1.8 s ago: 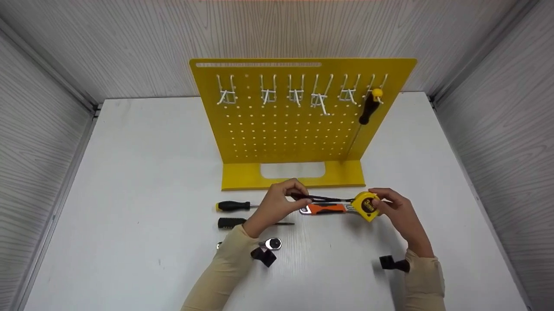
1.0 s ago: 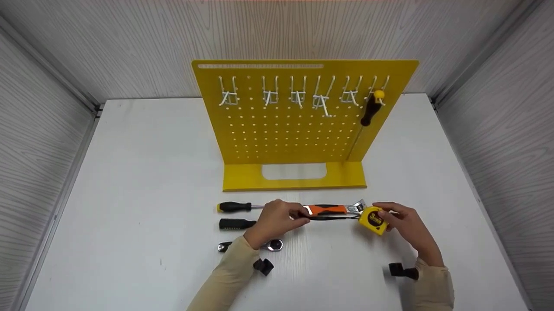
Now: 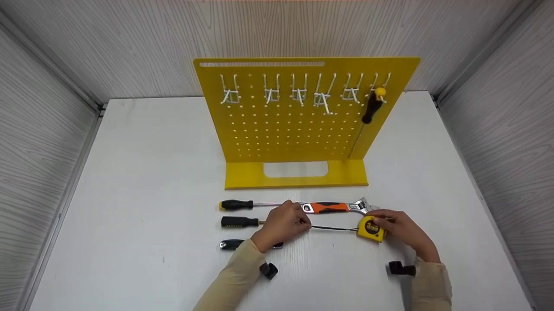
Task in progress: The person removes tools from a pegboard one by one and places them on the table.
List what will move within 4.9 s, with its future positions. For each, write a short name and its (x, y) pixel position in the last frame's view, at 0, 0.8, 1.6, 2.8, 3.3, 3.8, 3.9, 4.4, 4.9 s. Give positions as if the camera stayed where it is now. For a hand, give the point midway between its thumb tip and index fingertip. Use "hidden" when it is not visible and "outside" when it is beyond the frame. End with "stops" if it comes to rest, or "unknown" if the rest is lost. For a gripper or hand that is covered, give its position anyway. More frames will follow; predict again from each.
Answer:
left hand: (305, 222) (304, 226) (302, 224) (326, 177) (343, 150) (350, 129) (350, 125) (358, 108) (365, 112)
right hand: (365, 213) (363, 216) (369, 214) (378, 163) (368, 147) (356, 139) (353, 139) (346, 144) (344, 154)

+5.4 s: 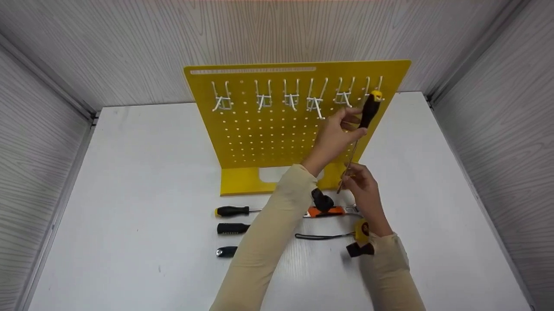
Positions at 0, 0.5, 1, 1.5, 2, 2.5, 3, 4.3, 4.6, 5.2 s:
black and yellow screwdriver: (361, 131) (364, 135) (366, 139) (372, 145) (354, 158) (346, 171) (337, 186) (329, 237) (329, 244) (329, 250)
left hand: (361, 118) (365, 121) (367, 124) (372, 128) (344, 142) (331, 157) (315, 176) (296, 234) (295, 240) (295, 246)
right hand: (340, 166) (341, 171) (344, 176) (350, 178) (354, 188) (360, 196) (369, 199) (371, 231) (371, 238) (373, 246)

